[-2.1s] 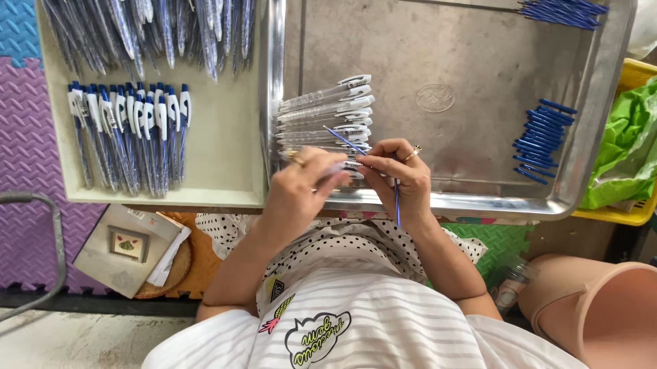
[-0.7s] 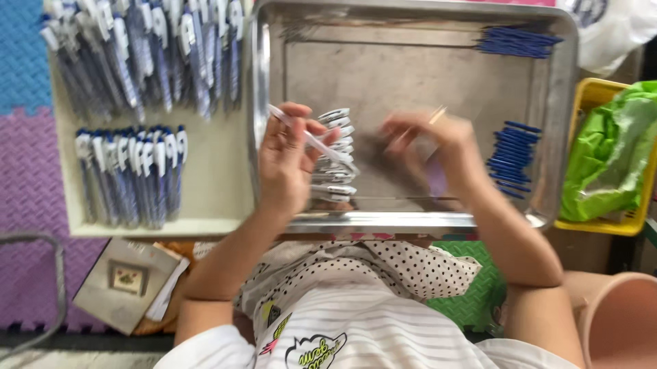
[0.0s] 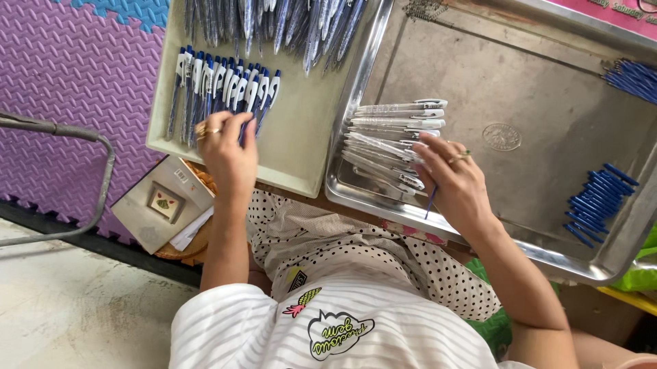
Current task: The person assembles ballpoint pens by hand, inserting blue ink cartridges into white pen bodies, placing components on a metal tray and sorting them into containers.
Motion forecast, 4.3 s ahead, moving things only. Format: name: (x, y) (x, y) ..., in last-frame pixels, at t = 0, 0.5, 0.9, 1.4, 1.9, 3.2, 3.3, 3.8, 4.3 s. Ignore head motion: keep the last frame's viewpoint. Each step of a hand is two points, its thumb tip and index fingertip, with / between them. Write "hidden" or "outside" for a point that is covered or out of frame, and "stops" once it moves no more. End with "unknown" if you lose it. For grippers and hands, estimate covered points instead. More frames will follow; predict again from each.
thin blue ink refill: (431, 200) (491, 216) (507, 211) (487, 262) (473, 264) (491, 248) (490, 255) (531, 231) (506, 213)
clear pen with white clip: (257, 103) (251, 106) (281, 130) (422, 207) (423, 204) (415, 218) (416, 217) (406, 221) (428, 243)
blue pen push button: (266, 73) (260, 74) (286, 96) (437, 177) (424, 183) (437, 198) (439, 197) (429, 181) (457, 207)
left hand: (254, 121)/(251, 118) (264, 126)/(259, 115) (281, 152)/(277, 139) (399, 232)/(404, 203) (405, 229)/(407, 199) (407, 231)/(409, 206) (406, 229)/(407, 207) (401, 239)/(412, 214) (412, 261)/(425, 245)
right hand: (421, 160)/(415, 150) (450, 210)/(453, 206) (468, 204)/(474, 203) (419, 221)/(438, 236) (416, 219)/(432, 235) (420, 227)/(448, 238) (419, 222)/(447, 241) (527, 213)/(498, 209) (472, 195)/(451, 196)

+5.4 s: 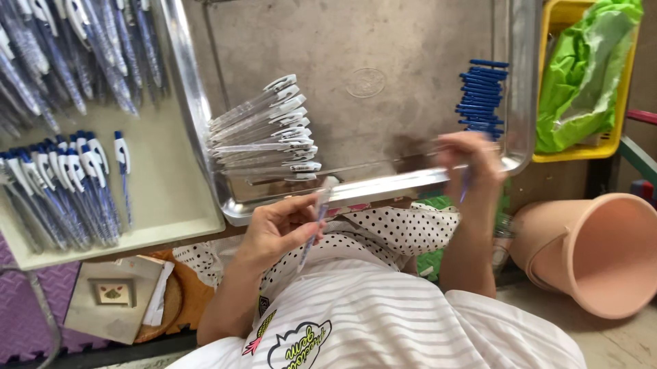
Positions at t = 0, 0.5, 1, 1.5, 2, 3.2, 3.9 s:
thin blue ink refill: (465, 184) (355, 174) (362, 171) (373, 167) (378, 158) (460, 10) (301, 155)
clear pen with white clip: (316, 221) (294, 198) (251, 185) (259, 178) (295, 160) (258, 100) (254, 159)
thin blue ink refill: hidden hidden (304, 177) (317, 167) (321, 156) outside outside
left hand: (316, 228)/(320, 200) (292, 207)/(286, 187) (233, 198)/(234, 180) (239, 189)/(244, 178) (301, 150)/(296, 158) (244, 99)/(246, 90) (119, 198)/(106, 187)
right hand: (439, 150)/(438, 142) (320, 162)/(305, 158) (338, 164)/(329, 159) (349, 159)/(343, 152) (344, 151)/(340, 145) outside (274, 146)/(264, 135)

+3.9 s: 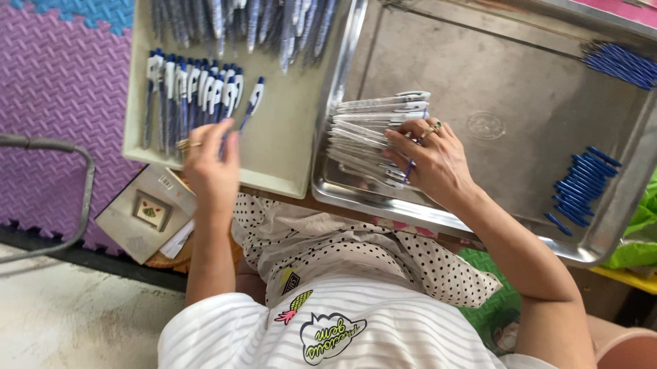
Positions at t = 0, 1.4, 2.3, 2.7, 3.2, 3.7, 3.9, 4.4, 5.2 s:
thin blue ink refill: (410, 167) (476, 229) (456, 267) (455, 268) (441, 277) (472, 266) (515, 241) (512, 219) (482, 217)
clear pen with white clip: (247, 111) (382, 209) (393, 209) (392, 212) (394, 214) (388, 213) (400, 221) (406, 241) (409, 227)
blue pen push button: (261, 80) (380, 174) (397, 189) (395, 199) (396, 207) (387, 184) (417, 193) (437, 211) (433, 208)
left hand: (234, 135)/(232, 122) (383, 221)/(385, 197) (396, 227)/(393, 203) (394, 224)/(389, 202) (397, 218)/(392, 201) (393, 228)/(392, 208) (402, 236)/(408, 215) (405, 252)/(416, 236) (403, 241)/(411, 221)
right hand: (388, 149)/(386, 136) (425, 226)/(440, 228) (403, 223)/(412, 234) (402, 221)/(407, 230) (398, 221)/(400, 229) (413, 233)/(416, 233) (466, 210)/(441, 191) (441, 205)/(423, 208) (430, 202)/(431, 203)

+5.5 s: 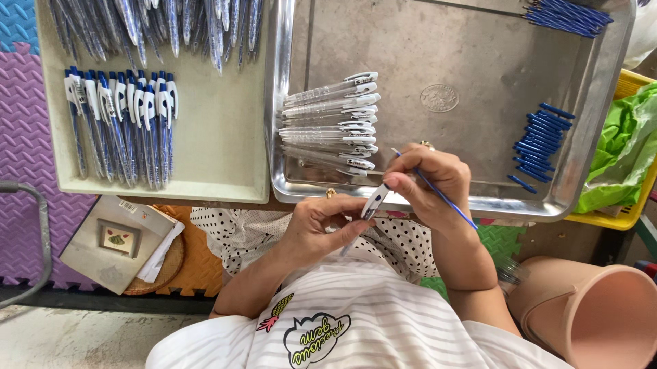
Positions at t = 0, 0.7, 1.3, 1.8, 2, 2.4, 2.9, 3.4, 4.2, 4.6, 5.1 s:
thin blue ink refill: (436, 190) (460, 181) (509, 157) (522, 143) (502, 153) (540, 192) (463, 206) (464, 190) (536, 151) (597, 64) (569, 66)
clear pen with white clip: (366, 215) (360, 229) (356, 216) (326, 175) (327, 171) (330, 176) (357, 196) (334, 159) outside (349, 25) (345, 116)
blue pen push button: (391, 180) (401, 183) (451, 143) (472, 115) (442, 127) (544, 165) (548, 158) stops
thin blue ink refill: hidden hidden (401, 179) (379, 122) (380, 118) (381, 125) (409, 168) (417, 151) (500, 93) (575, 12) (565, 9)
left hand: (368, 228)/(374, 208) (364, 240)/(373, 219) (357, 229)/(365, 210) (325, 190)/(334, 168) (326, 185)/(335, 165) (329, 189)/(338, 169) (350, 208)/(362, 192) (329, 177)/(344, 150) outside (340, 6)/(352, 28) (346, 96)/(369, 84)
right hand: (384, 175)/(389, 179) (417, 162)/(408, 168) (497, 120)/(475, 122) (509, 104)/(493, 106) (470, 125)/(471, 121) (546, 157)/(546, 151) (433, 149)/(427, 154) (449, 148)/(443, 146) (525, 98)/(525, 98) (601, 14)/(599, 16) (574, 21)/(573, 7)

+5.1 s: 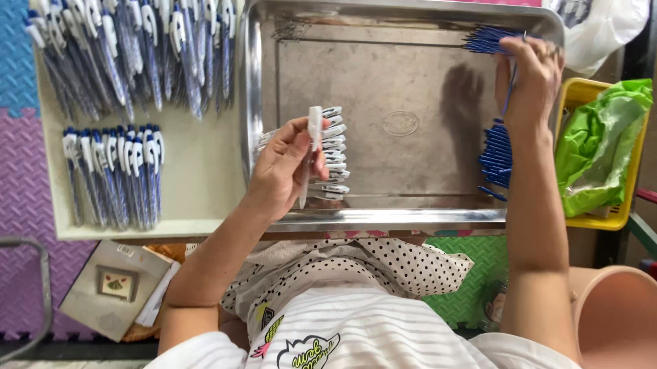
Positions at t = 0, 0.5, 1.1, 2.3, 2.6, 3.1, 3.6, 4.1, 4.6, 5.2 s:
thin blue ink refill: (509, 90) (465, 171) (496, 157) (373, 262) (377, 265) (371, 275) (365, 282) (378, 293) (410, 209) (468, 201)
clear pen with white clip: (310, 154) (303, 179) (303, 172) stops
clear pen with white clip: (158, 169) (158, 169) (157, 162) (313, 225) (312, 227) (314, 230) (304, 235) (309, 227) (337, 236) (336, 240)
blue pen push button: (156, 128) (156, 128) (157, 131) (316, 203) (313, 204) (315, 220) (297, 234) (298, 211) (357, 210) (411, 181)
left hand: (308, 137)/(329, 125) (313, 179)/(326, 170) (159, 166)/(144, 163) (322, 239)/(312, 205) (322, 239)/(312, 206) (321, 241)/(311, 216) (317, 241)/(305, 225) (320, 238)/(306, 214) (338, 253)/(342, 223) (337, 256)/(344, 224)
right hand: (505, 53)/(502, 42) (455, 133)/(448, 126) (473, 136)/(467, 124) (321, 235)/(322, 243) (322, 233)/(320, 243) (317, 236)/(320, 248) (312, 237)/(312, 249) (326, 251)/(318, 254) (347, 216)/(352, 211) (443, 164)/(426, 162)

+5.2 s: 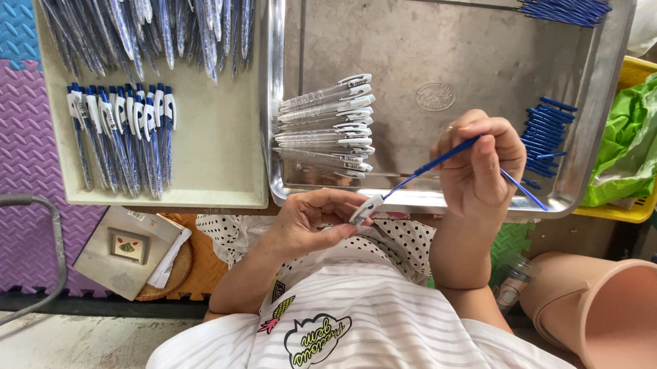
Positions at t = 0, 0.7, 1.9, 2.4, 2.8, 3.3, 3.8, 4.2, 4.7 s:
thin blue ink refill: (513, 182) (506, 196) (498, 167) (479, 181) (450, 195) (581, 39) (570, 75) (530, 107) (536, 86)
clear pen with white clip: (359, 216) (324, 180) (341, 193) (337, 172) (339, 157) outside (327, 86) (322, 101) (316, 110)
blue pen push button: (447, 156) (465, 148) (551, 149) (551, 149) (551, 149) (551, 149) (551, 149) hidden hidden
thin blue ink refill: (398, 187) (361, 142) (428, 152) (401, 166) (394, 158) outside (560, 1) stops
left hand: (360, 232)/(369, 199) (323, 195)/(335, 163) (332, 207)/(353, 172) (361, 180)/(367, 161) (358, 163)/(366, 155) outside (349, 94)/(365, 59) (355, 121)/(355, 80) (228, 89)/(222, 65)
right hand: (490, 139)/(467, 136) (478, 155)/(477, 147) (461, 131)/(449, 137) (437, 154)/(433, 153) (416, 159)/(413, 156) outside (576, 25)/(575, 23) (522, 63)/(519, 61) (556, 69)/(548, 44)

